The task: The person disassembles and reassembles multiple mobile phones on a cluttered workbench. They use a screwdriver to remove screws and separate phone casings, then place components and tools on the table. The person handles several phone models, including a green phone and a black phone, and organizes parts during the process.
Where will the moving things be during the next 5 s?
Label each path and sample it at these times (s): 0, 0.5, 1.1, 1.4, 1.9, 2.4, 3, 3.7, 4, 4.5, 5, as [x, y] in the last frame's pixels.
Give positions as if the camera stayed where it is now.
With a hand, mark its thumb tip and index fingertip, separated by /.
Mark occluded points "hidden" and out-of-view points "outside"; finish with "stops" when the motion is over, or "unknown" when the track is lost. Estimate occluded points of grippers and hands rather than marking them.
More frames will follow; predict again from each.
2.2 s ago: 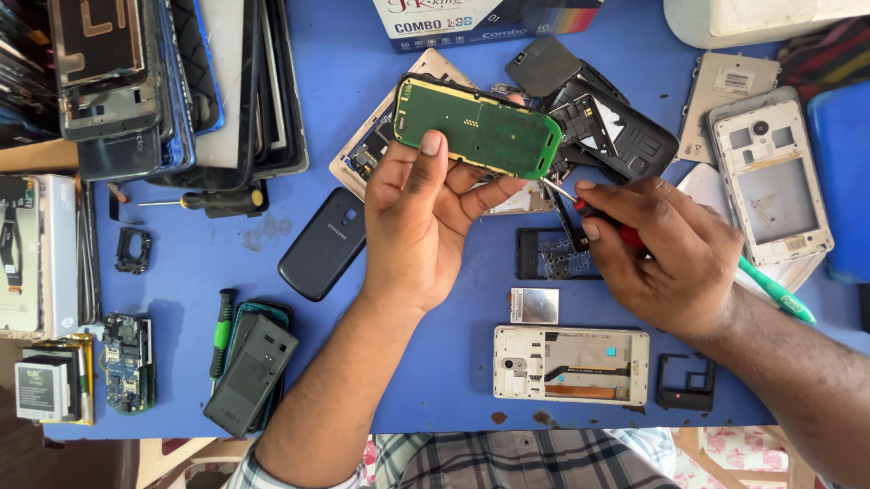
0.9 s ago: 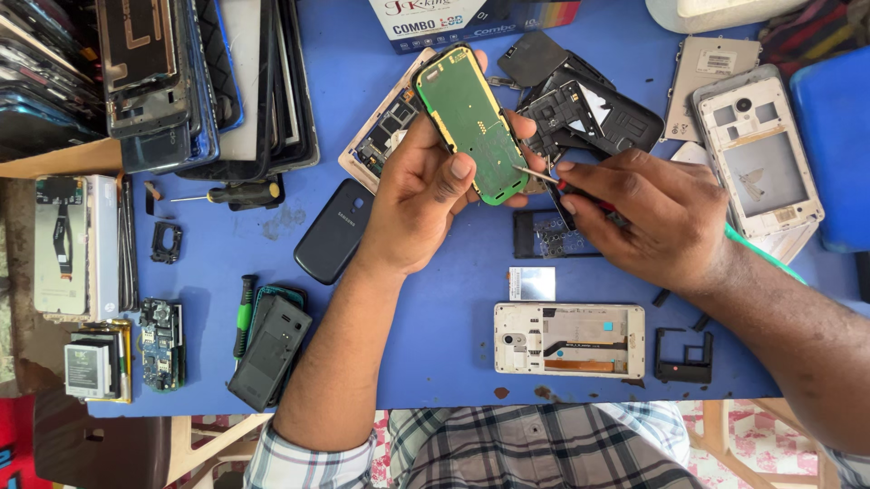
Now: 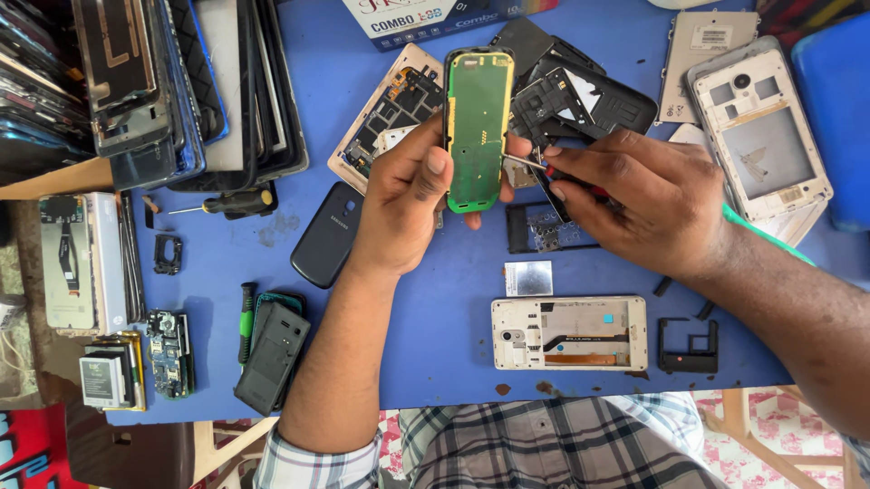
red-handled screwdriver: [563, 177] [565, 175] [597, 141] [621, 105] [637, 121] [625, 124] [548, 222] [556, 129] [551, 139] [557, 142] [549, 155]
green circuit board: [477, 132] [481, 135] [529, 160] [557, 136] [562, 143] [565, 146] [282, 374] [134, 385] [142, 370] stops
black keypad phone housing: [473, 125] [467, 129] [477, 136] [467, 147] [474, 162] [463, 157] [450, 151] stops
small round speaker: hidden hidden [470, 105] [463, 122] [477, 141] [465, 131] [451, 118] stops
left hand: [435, 157]/[486, 101] [439, 139]/[492, 124] [509, 175]/[490, 133] [469, 144]/[465, 130] [472, 167]/[451, 153] [505, 216]/[509, 183] [269, 429]/[242, 414] [146, 411]/[101, 413] [173, 389]/[115, 394] [161, 394]/[119, 391] [155, 396]/[114, 391]
right hand: [554, 178]/[562, 155] [556, 181]/[565, 155] [558, 174]/[593, 104] [584, 141]/[598, 103] [594, 149]/[617, 114] [571, 161]/[601, 147] [500, 234]/[509, 239] [523, 156]/[536, 161] [509, 163]/[521, 162] [518, 161]/[533, 161] [516, 172]/[526, 168]

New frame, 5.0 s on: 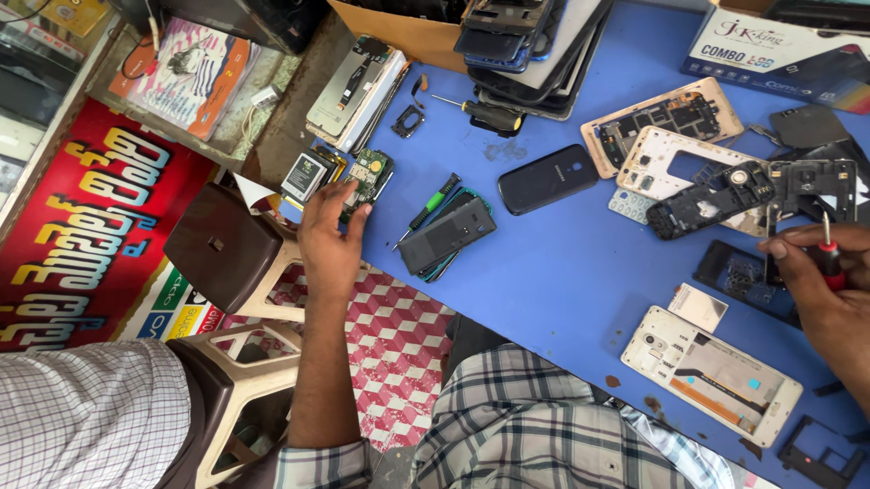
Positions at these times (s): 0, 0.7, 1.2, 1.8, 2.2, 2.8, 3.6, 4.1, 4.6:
red-handled screwdriver: [829, 253] outside outside outside [859, 226] [861, 228] outside outside outside
black keypad phone housing: [710, 201] [710, 201] [722, 210] [742, 207] [725, 208] [732, 221] [737, 216] [742, 219] [758, 215]
small round speaker: [738, 177] [738, 177] [741, 190] [740, 190] [736, 197] [735, 215] [730, 214] [739, 216] [738, 210]
left hand: [368, 206]/[353, 181] [370, 200]/[332, 174] [763, 257]/[786, 188] [809, 245]/[848, 167] [825, 216]/[817, 172] [816, 210]/[807, 174] [811, 206]/[823, 164] [819, 200]/[827, 172] [837, 181]/[834, 175]
right hand: [782, 248]/[788, 253] [855, 240]/[859, 231] outside outside [859, 247]/outside [866, 247]/outside outside [856, 243]/outside [851, 245]/outside

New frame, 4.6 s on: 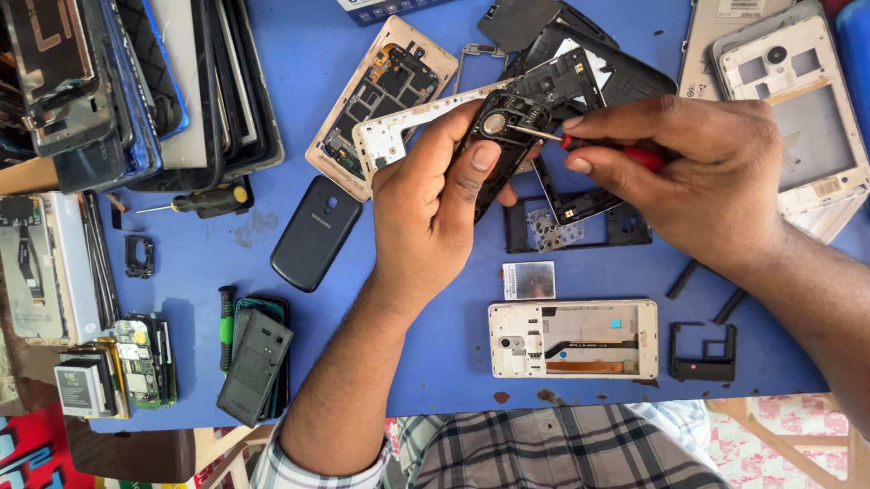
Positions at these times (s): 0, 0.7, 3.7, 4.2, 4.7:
red-handled screwdriver: [582, 143] [580, 153] hidden hidden [584, 42]
black keypad phone housing: [495, 149] [496, 154] [454, 164] stops
left hand: [491, 144]/[501, 108] [483, 139]/[499, 113] [52, 453]/[21, 447] [119, 401]/[85, 403] [139, 390]/[120, 404]
right hand: [572, 162]/[583, 129] [562, 182]/[581, 138] unknown

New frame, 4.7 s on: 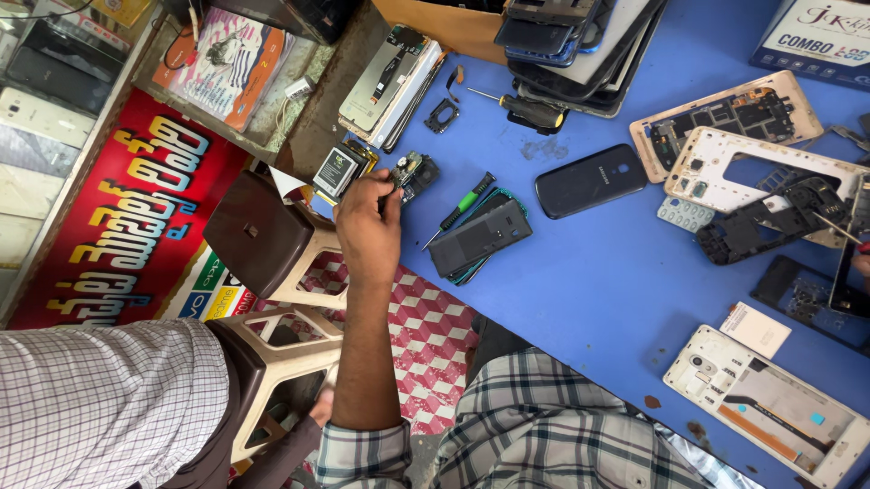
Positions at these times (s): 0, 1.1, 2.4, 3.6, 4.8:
red-handled screwdriver: [862, 246] [855, 248] outside outside outside
green circuit board: [404, 179] [405, 179] [425, 180] stops
black keypad phone housing: [768, 223] [768, 223] [768, 223] [768, 223] [590, 275]
small round speaker: hidden [423, 170] [444, 164] stops
left hand: [399, 192]/[389, 188] [414, 196]/[388, 166] [450, 357]/[453, 351] [392, 394]/[396, 387] [589, 319]/[560, 274]
right hand: [839, 258]/[848, 258] [847, 268]/[849, 259] outside outside outside

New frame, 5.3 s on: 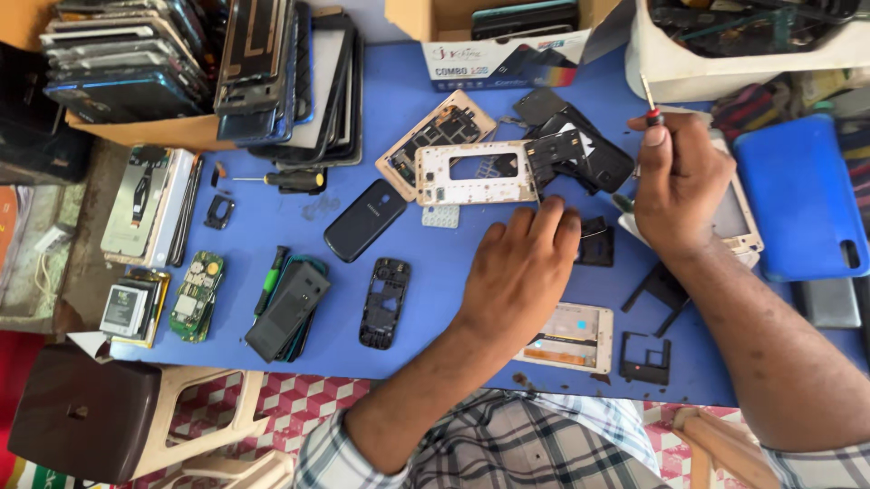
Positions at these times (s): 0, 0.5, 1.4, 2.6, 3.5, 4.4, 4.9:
red-handled screwdriver: [655, 121] [644, 126] [625, 131] [613, 139] [604, 141] [608, 134] [632, 124]
black plastic inner frame: [559, 166] [482, 220] [391, 280] [380, 282] stops
white and gold phone frame: [477, 173] [477, 173] [477, 173] [477, 173] [477, 173] [480, 160] [494, 159]
dark blue Samsung back cover: [364, 220] [364, 220] [364, 220] [364, 220] [371, 201] [366, 201] [362, 201]
left hand: [555, 255]/[565, 219] [506, 295]/[501, 267] [409, 335]/[365, 300] [391, 339]/[361, 310] [345, 227]/[359, 201] [437, 181]/[424, 108] [459, 175]/[448, 150]
right hand: [655, 122]/[640, 128] [646, 134]/[635, 138] [623, 136]/[619, 148] [605, 139]/[606, 146] [600, 141]/[606, 144] [605, 138]/[612, 140] [629, 124]/[634, 130]

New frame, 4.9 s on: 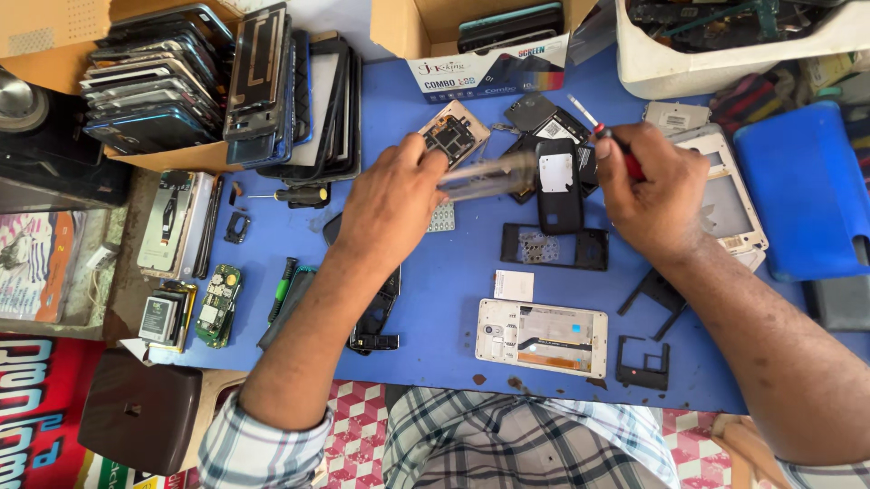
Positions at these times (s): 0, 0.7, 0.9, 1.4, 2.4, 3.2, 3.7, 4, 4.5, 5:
red-handled screwdriver: [606, 137] [620, 126] [613, 132] [616, 132] [608, 133] [599, 145] [594, 139] [603, 138] stops
white and gold phone frame: [481, 178] [567, 196] [569, 198] [557, 215] stops
rose gold phone frame: [443, 145] [443, 145] [443, 145] [431, 156] [426, 161] [426, 161] [426, 161] [426, 161] [436, 156] [436, 158]
dark smartphone motherboard: [449, 139] [449, 139] [449, 139] [433, 152] [372, 146] [392, 152] [401, 155] [421, 149] stops
cracked phone screen: hidden hidden hidden hidden [360, 158] [361, 265] hidden hidden hidden hidden
left hand: [445, 198]/[431, 175] [563, 249]/[554, 201] [586, 270]/[563, 212] [410, 192]/[401, 166] [350, 188]/[336, 192] [344, 298]/[343, 332] [383, 160]/[365, 162] [404, 158]/[386, 146] [431, 193]/[391, 143] [425, 207]/[392, 150]
right hand: [603, 138]/[611, 142] [616, 131]/[617, 141] [615, 135]/[617, 143] [609, 134]/[615, 144] [605, 136]/[609, 144] [592, 153]/[600, 156] [594, 144]/[601, 149] [601, 144]/[609, 148] stops

